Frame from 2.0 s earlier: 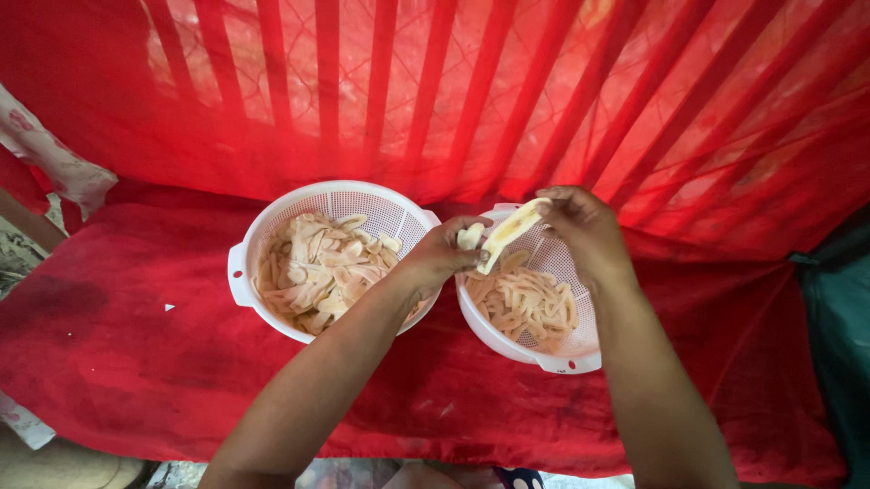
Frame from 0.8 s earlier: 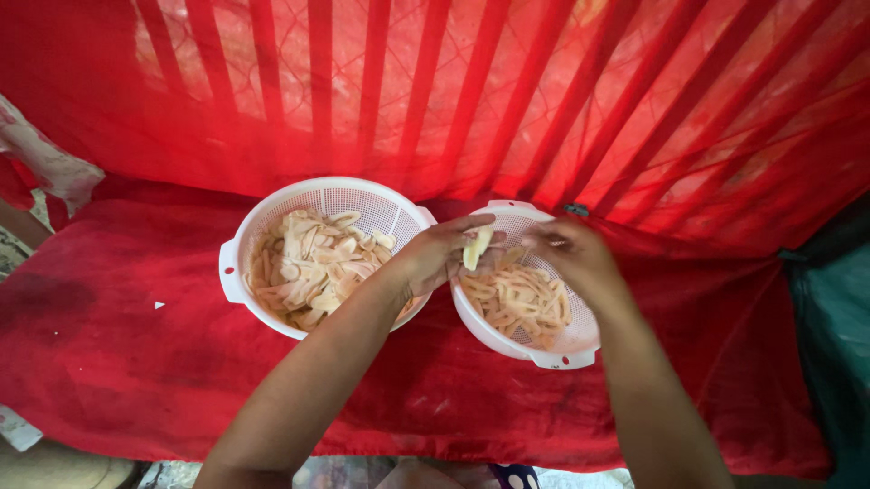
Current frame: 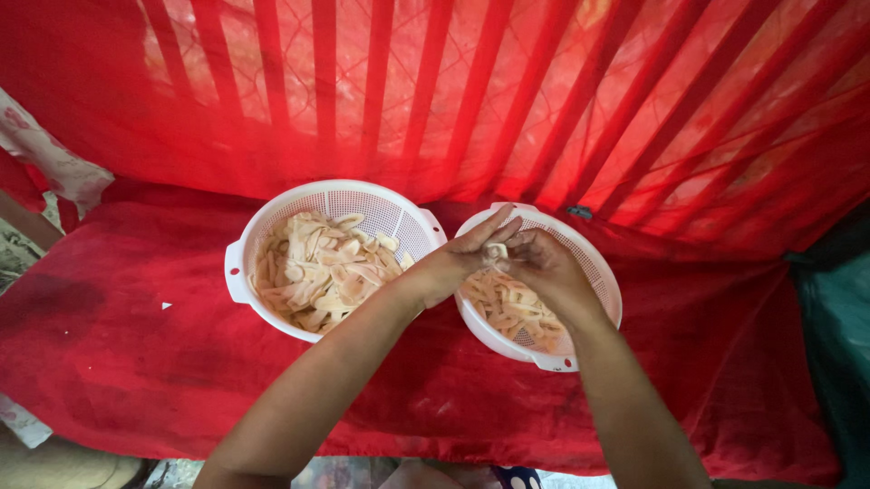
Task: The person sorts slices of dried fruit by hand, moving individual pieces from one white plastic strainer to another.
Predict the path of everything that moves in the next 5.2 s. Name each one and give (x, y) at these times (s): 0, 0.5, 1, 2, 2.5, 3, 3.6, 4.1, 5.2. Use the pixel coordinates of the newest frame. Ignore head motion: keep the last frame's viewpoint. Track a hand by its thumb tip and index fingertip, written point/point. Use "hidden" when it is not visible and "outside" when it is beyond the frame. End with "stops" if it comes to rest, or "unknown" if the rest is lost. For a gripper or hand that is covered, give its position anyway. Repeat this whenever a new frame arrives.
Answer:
pale yellow fruit slice: hidden hidden hidden hidden (393, 210) (516, 256) hidden hidden hidden
clump of pale fruit slices: hidden hidden hidden hidden hidden hidden hidden (392, 238) (445, 248)
left hand: (496, 255)/(511, 202) (338, 216)/(334, 209) (324, 224)/(306, 208) (361, 263)/(370, 253) (384, 209)/(392, 206) (395, 210)/(393, 209) (375, 275)/(363, 245) (392, 240)/(390, 218) (429, 229)/(444, 227)
right hand: (502, 262)/(505, 251) (539, 268)/(540, 253) (529, 276)/(527, 271) (531, 276)/(526, 270) (511, 258)/(508, 251) (530, 249)/(525, 240) (526, 271)/(521, 268) (499, 273)/(493, 266) (463, 238)/(464, 222)

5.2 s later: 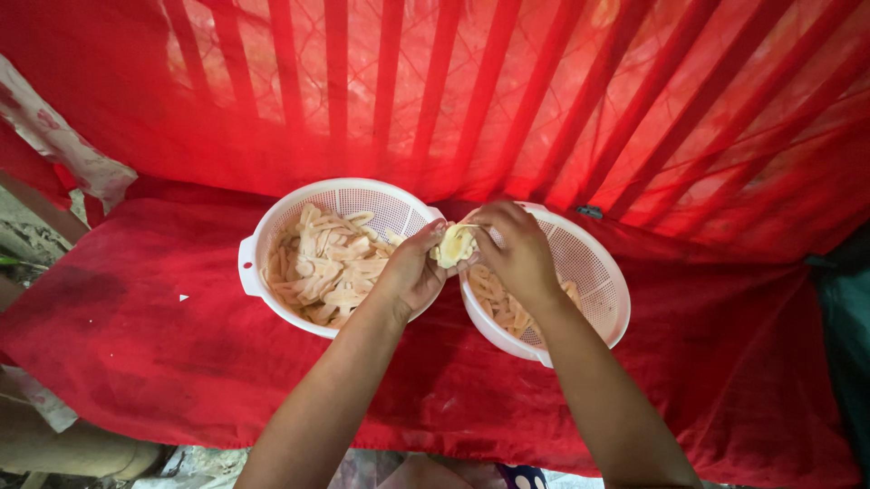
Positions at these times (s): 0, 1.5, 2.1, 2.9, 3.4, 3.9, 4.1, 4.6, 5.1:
clump of pale fruit slices: (455, 244) (479, 257) (475, 245) (467, 234) (451, 222) (438, 218) (448, 231) (463, 242) (466, 238)
left hand: (440, 225)/(455, 223) (471, 271)/(448, 213) (461, 248)/(481, 221) (438, 222)/(468, 216) (424, 218)/(447, 205) (407, 210)/(429, 198) (433, 222)/(449, 208) (450, 253)/(465, 221) (455, 250)/(466, 219)
right hand: (473, 235)/(475, 218) (491, 235)/(497, 231) (494, 236)/(491, 231) (549, 225)/(550, 226) (443, 247)/(445, 235) (469, 245)/(466, 227) (470, 242)/(465, 222) (494, 244)/(486, 231) (514, 224)/(512, 212)

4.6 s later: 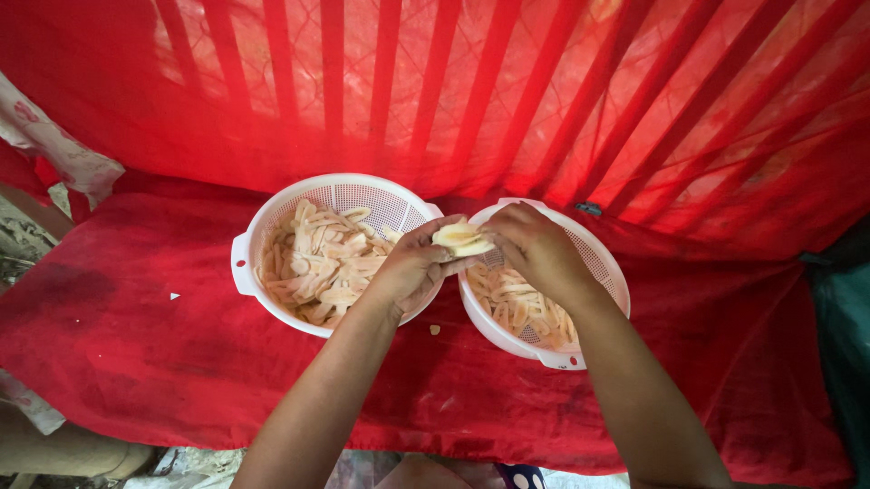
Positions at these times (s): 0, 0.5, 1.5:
left hand: (449, 251)/(464, 220) (454, 249)/(465, 217) (434, 225)/(455, 217)
right hand: (493, 242)/(485, 229) (513, 223)/(511, 210) (478, 250)/(480, 236)

